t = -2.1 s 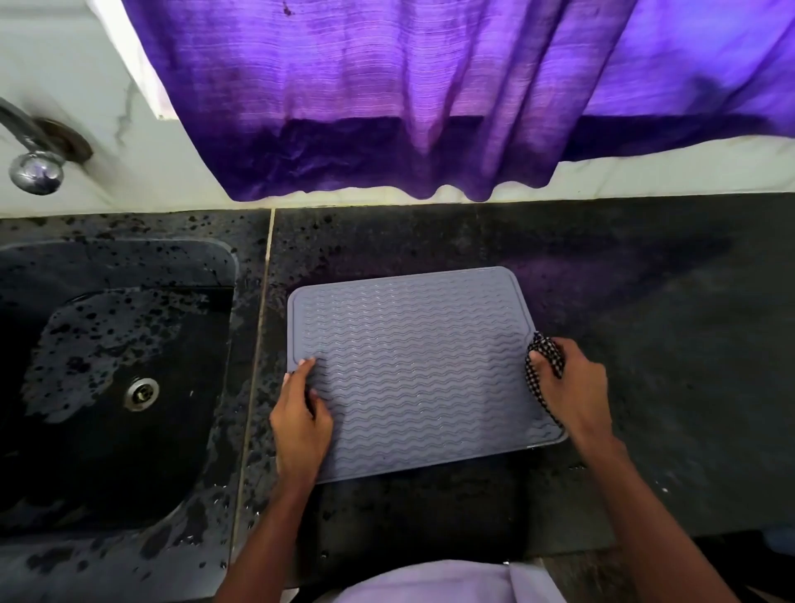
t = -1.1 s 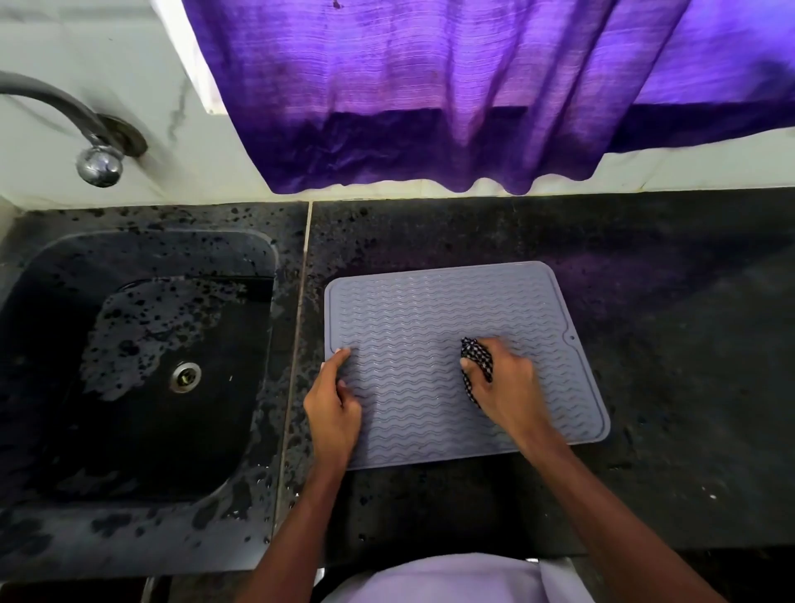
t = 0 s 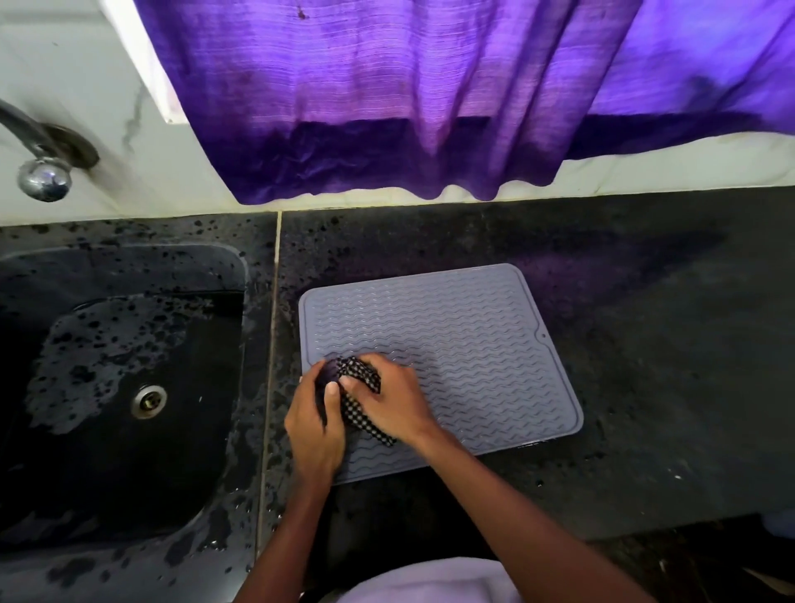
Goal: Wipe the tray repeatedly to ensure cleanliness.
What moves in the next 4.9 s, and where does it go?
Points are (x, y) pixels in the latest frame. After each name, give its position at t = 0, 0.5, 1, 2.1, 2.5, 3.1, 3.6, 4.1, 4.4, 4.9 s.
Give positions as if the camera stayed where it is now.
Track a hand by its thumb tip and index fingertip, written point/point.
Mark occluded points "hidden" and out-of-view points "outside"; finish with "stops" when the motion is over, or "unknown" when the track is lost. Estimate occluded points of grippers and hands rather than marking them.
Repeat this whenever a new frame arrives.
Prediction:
black and white checkered cloth: (358, 388) (559, 366) (495, 366) (382, 404) (549, 375) (497, 372) (397, 390) (369, 410) (506, 385) (500, 380)
left hand: (330, 379)/(325, 363) (349, 385)/(342, 366) (326, 382)/(332, 364) (329, 382)/(331, 364) (339, 401)/(339, 383) (344, 404)/(340, 386) (332, 399)/(333, 378) (319, 395)/(305, 365) (322, 392)/(317, 369) (327, 396)/(314, 371)
right hand: (345, 376)/(350, 360) (548, 350)/(555, 339) (483, 366)/(489, 349) (371, 390)/(377, 373) (541, 366)/(549, 350) (488, 374)/(494, 357) (389, 397)/(395, 378) (354, 396)/(358, 380) (494, 370)/(499, 355) (492, 385)/(499, 369)

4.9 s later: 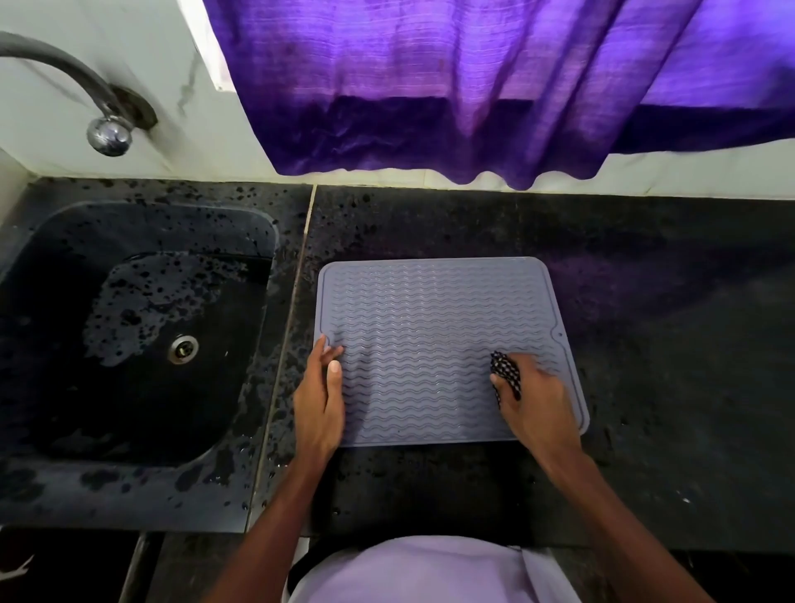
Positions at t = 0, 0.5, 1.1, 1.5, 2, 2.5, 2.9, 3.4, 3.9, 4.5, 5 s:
black and white checkered cloth: (506, 372) (421, 375) (332, 376) (329, 389) (371, 394) (434, 392) (492, 389) (579, 384) (599, 397) (559, 385) (482, 390)
left hand: (332, 361)/(324, 338) (314, 358)/(300, 328) (295, 348)/(291, 325) (293, 350)/(293, 327) (323, 356)/(318, 329) (332, 361)/(323, 332) (337, 363)/(330, 335) (372, 384)/(352, 355) (376, 385)/(354, 354) (356, 367)/(352, 351) (335, 362)/(344, 346)
right hand: (496, 375)/(506, 360) (412, 377)/(422, 360) (323, 378)/(334, 360) (318, 395)/(329, 375) (368, 396)/(381, 371) (432, 388)/(448, 367) (493, 383)/(509, 369) (580, 380)/(598, 368) (589, 400)/(613, 383) (549, 396)/(564, 376) (474, 399)/(488, 379)

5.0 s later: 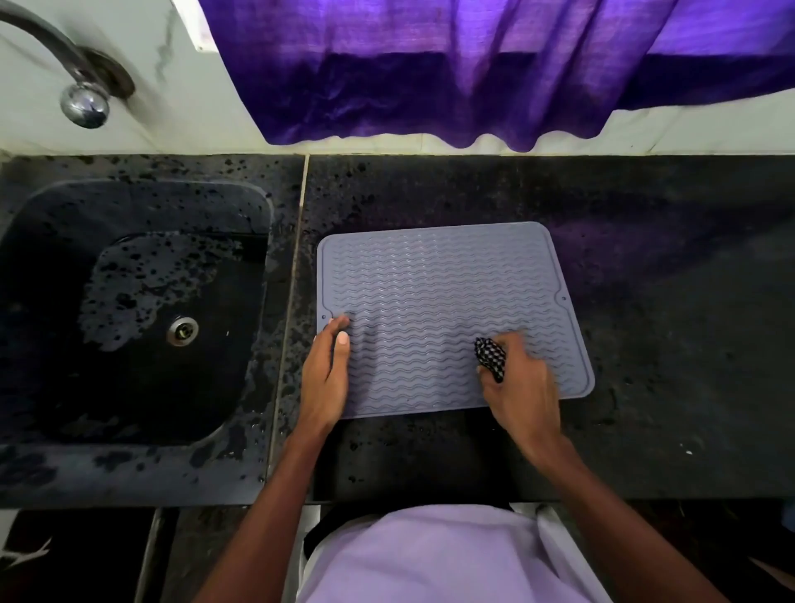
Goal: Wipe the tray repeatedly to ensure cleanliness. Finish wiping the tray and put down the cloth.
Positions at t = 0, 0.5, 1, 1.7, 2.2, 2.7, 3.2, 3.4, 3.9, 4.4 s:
black and white checkered cloth: (491, 356) (403, 364) (353, 371) (534, 232) (515, 230) (493, 232) (465, 226) (456, 229) (411, 230) (415, 218)
left hand: (342, 334)/(349, 319) (322, 325)/(333, 308) (317, 323)/(330, 306) (378, 310)/(361, 286) (386, 313)/(364, 284) stops
right hand: (483, 365)/(496, 345) (394, 377)/(405, 349) (348, 386)/(353, 356) (532, 247)/(526, 221) (522, 254)/(511, 227) (496, 249)/(492, 226) (478, 247)/(465, 222) (465, 246)/(456, 226) (427, 250)/(411, 229) (424, 235)/(412, 220)

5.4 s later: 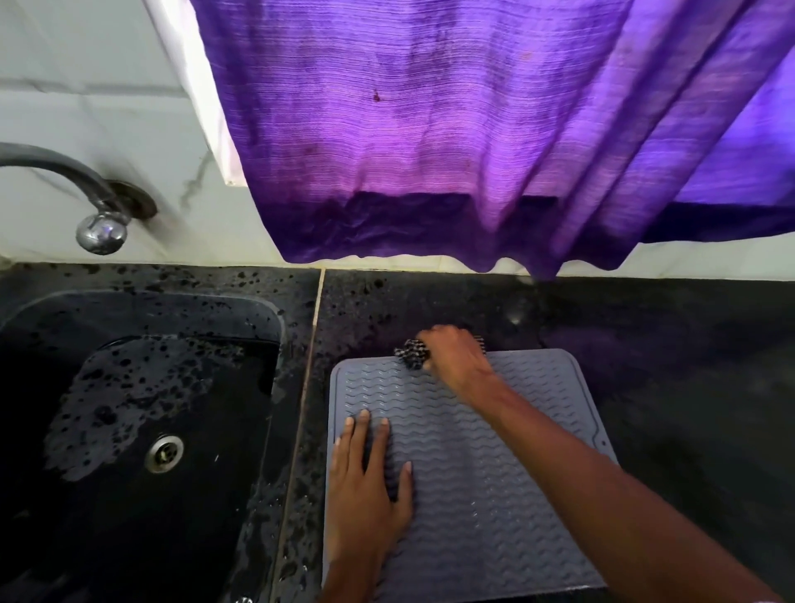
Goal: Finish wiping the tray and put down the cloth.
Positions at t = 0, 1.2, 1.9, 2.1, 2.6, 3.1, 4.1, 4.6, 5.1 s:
black and white checkered cloth: (417, 352) (573, 348) (588, 408) (595, 395) (549, 367) (533, 366) (503, 383) (486, 373) (437, 381)
right hand: (430, 362)/(424, 345) (579, 366)/(580, 349) (593, 425)/(595, 412) (585, 408)/(597, 400) (548, 385)/(550, 361) (546, 382)/(532, 369) (537, 411)/(513, 376) (515, 394)/(488, 363) (466, 394)/(438, 366)

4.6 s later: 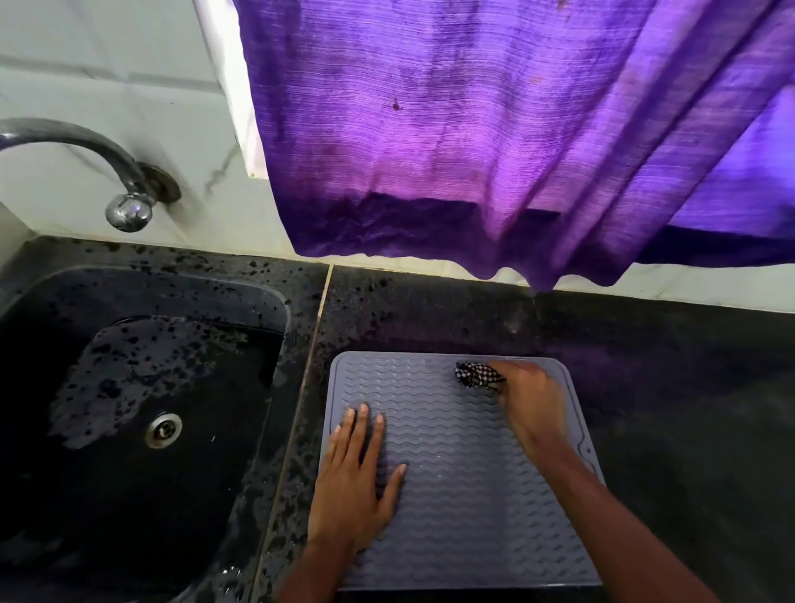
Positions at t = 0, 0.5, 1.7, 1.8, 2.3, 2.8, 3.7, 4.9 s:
black and white checkered cloth: (479, 374) (432, 378) (343, 376) (344, 383) (343, 402) (348, 385) (495, 375) (646, 465)
left hand: (402, 466)/(377, 418) (400, 466)/(377, 423) (384, 459)/(379, 430) (383, 457)/(380, 430) (361, 453)/(369, 446) (365, 454)/(371, 450) (374, 456)/(373, 451) (378, 461)/(370, 451)
right hand: (506, 396)/(483, 365) (459, 392)/(434, 364) (374, 374)/(347, 355) (373, 385)/(348, 364) (367, 403)/(350, 393) (366, 383)/(352, 370) (514, 386)/(490, 369) (658, 458)/(650, 460)

